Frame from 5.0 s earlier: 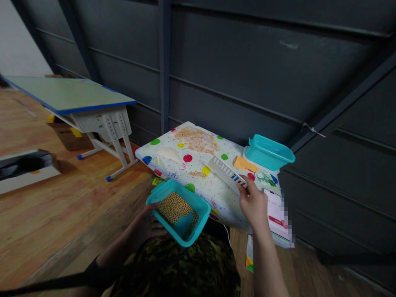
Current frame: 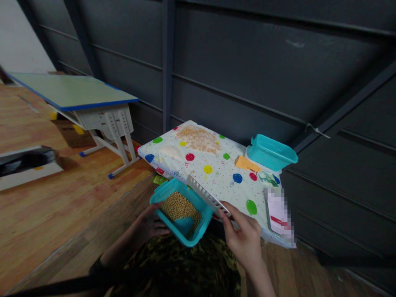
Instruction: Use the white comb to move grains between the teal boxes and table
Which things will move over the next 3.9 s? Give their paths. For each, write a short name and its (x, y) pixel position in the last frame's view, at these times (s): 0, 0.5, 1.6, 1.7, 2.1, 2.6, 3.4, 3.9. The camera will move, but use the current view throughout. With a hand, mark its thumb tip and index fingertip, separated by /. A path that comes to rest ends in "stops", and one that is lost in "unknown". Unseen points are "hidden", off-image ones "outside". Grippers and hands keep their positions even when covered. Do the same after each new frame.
white slotted comb scraper: (207, 196) (209, 186) (204, 178) (204, 179) (200, 187) (197, 188) (218, 163) (217, 171)
right hand: (225, 212)/(217, 205) (224, 201)/(217, 196) (222, 193)/(214, 185) (221, 193)/(213, 186) (219, 203)/(209, 196) (217, 206)/(208, 199) (232, 172)/(229, 167) (235, 181)/(229, 176)

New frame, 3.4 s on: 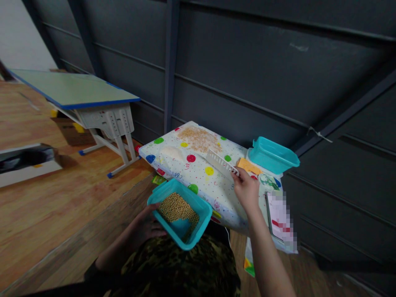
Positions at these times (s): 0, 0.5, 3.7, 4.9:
teal plastic box with soybeans: (180, 213) (180, 213) hidden (155, 223)
white slotted comb scraper: (220, 165) (219, 173) (197, 154) (200, 147)
right hand: (234, 174)/(231, 169) (236, 184)/(230, 178) (207, 156)/(210, 154) (211, 150)/(215, 146)

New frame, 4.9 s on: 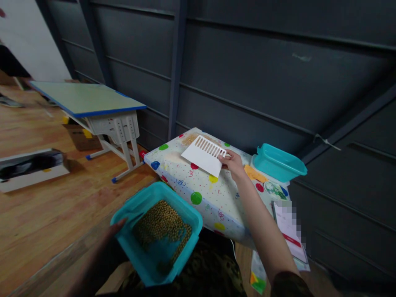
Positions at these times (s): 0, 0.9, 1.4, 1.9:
teal plastic box with soybeans: (158, 232) (218, 206) (214, 214) (209, 221)
white slotted comb scraper: (204, 154) (240, 157) (224, 146) (211, 157)
left hand: (129, 216)/(136, 216) (196, 185)/(199, 190) unknown
right hand: (215, 157)/(219, 153) (247, 163)/(255, 162) (236, 153)/(234, 149) (226, 165)/(219, 161)

